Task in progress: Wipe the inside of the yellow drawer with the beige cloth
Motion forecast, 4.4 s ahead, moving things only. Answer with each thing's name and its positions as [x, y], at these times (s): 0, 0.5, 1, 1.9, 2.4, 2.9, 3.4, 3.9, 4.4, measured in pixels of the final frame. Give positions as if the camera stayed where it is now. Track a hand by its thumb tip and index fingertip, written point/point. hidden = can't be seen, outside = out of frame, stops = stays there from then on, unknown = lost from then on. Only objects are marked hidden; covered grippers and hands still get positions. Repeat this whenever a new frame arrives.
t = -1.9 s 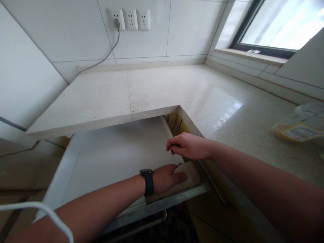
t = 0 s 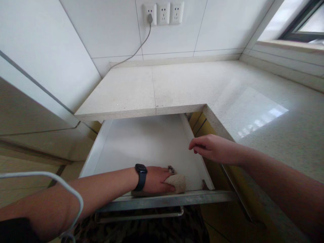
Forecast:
beige cloth: [170, 186] [197, 183] [135, 185] [107, 186] [127, 184] [145, 169] [123, 143] [118, 140] [119, 140]
left hand: [176, 194]/[176, 183] [206, 194]/[203, 186] [137, 199]/[142, 188] [111, 189]/[110, 187] [131, 194]/[134, 185] [151, 178]/[151, 165] [133, 137]/[130, 134] [126, 132]/[123, 129] [127, 132]/[125, 129]

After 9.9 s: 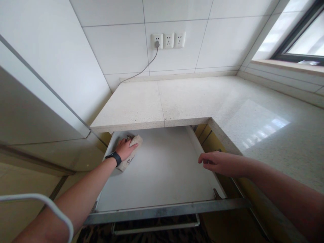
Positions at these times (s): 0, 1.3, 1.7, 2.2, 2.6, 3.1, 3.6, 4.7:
beige cloth: [129, 151] [129, 151] [129, 151] [129, 152] [129, 152] [129, 152] [149, 162] [149, 163]
left hand: [137, 144]/[134, 140] [137, 143]/[133, 141] [137, 143]/[133, 141] [137, 143]/[133, 141] [137, 144]/[134, 140] [137, 144]/[134, 140] [159, 163]/[156, 155] [158, 165]/[157, 155]

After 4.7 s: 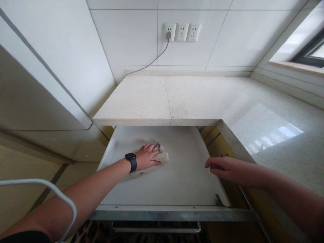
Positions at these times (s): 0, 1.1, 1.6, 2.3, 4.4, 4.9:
beige cloth: [151, 161] [150, 160] [141, 151] [141, 154] [127, 144] [164, 180]
left hand: [161, 164]/[160, 154] [160, 163]/[160, 153] [151, 148]/[148, 143] [152, 152]/[149, 145] [136, 138]/[133, 135] [176, 192]/[174, 177]

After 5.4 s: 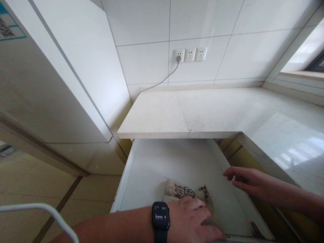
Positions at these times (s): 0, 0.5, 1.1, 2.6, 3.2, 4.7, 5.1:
beige cloth: [186, 194] [172, 209] [134, 215] [194, 223] [174, 220] [219, 222] [171, 216]
left hand: outside/[226, 238] outside/[218, 230] outside/[217, 234] [121, 193]/[120, 181] [126, 195]/[125, 178] [127, 197]/[127, 186] [126, 196]/[126, 187]
right hand: [231, 181]/[226, 179] [184, 210]/[165, 199] [125, 220]/[120, 208] [188, 226]/[178, 218] [173, 228]/[160, 217] [214, 223]/[208, 219] [160, 224]/[159, 212]

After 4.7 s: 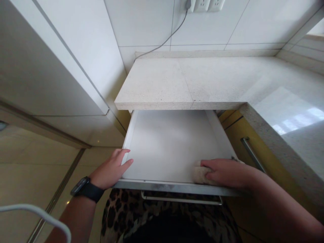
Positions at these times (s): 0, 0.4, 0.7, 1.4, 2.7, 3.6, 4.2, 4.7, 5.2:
beige cloth: [213, 174] [173, 171] [201, 172] hidden [150, 166] [170, 121] [162, 134] [171, 119] [148, 134]
right hand: [208, 175]/[203, 173] [164, 177]/[161, 169] [195, 174]/[189, 167] unknown

